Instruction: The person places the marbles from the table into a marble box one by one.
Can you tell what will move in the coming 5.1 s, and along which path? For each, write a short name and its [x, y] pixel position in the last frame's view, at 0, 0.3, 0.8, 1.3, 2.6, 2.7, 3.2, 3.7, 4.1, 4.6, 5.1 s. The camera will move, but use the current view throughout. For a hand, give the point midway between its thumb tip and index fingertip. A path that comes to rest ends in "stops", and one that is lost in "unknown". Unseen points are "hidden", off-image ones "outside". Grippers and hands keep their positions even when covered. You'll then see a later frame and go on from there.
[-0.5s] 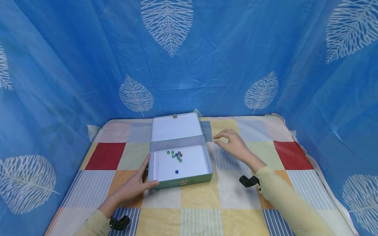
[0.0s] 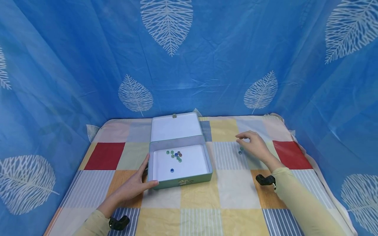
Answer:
green marble: [242, 149] [242, 149] [241, 148] [242, 148] [241, 148] [241, 148] [242, 148] [235, 141] [214, 143] [196, 148] [188, 153]
right hand: [238, 139] [242, 144] [244, 148] [244, 149] [243, 149] [244, 149] [244, 148] [236, 141] [216, 145] [198, 150] [189, 154]

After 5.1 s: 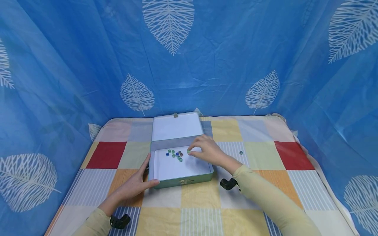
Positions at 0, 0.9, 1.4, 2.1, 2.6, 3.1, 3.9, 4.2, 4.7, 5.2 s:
green marble: [188, 152] [184, 160] stops
right hand: [190, 153] [193, 149] [207, 142] [236, 148] [242, 153] stops

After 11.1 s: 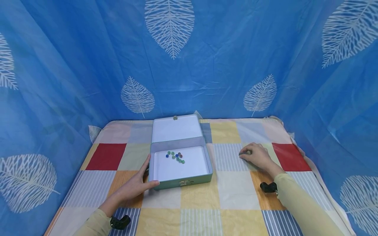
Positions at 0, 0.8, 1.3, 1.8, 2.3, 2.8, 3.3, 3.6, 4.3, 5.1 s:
blue-green glass marble: [240, 154] [238, 146] [233, 142] [225, 141] [215, 142] [207, 142] [199, 143] [195, 144] [189, 148] [186, 153]
right hand: [242, 156] [240, 148] [234, 144] [226, 143] [216, 143] [207, 144] [200, 145] [195, 146] [189, 150] [187, 156]

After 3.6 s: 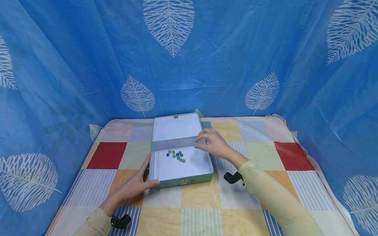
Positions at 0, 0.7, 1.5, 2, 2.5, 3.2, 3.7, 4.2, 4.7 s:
blue-green glass marble: [196, 144] [189, 147] [186, 152] [188, 157] [188, 161] [188, 163] [188, 163] [187, 166] [187, 166]
right hand: [196, 145] [190, 149] [187, 155] [189, 159] [189, 163] stops

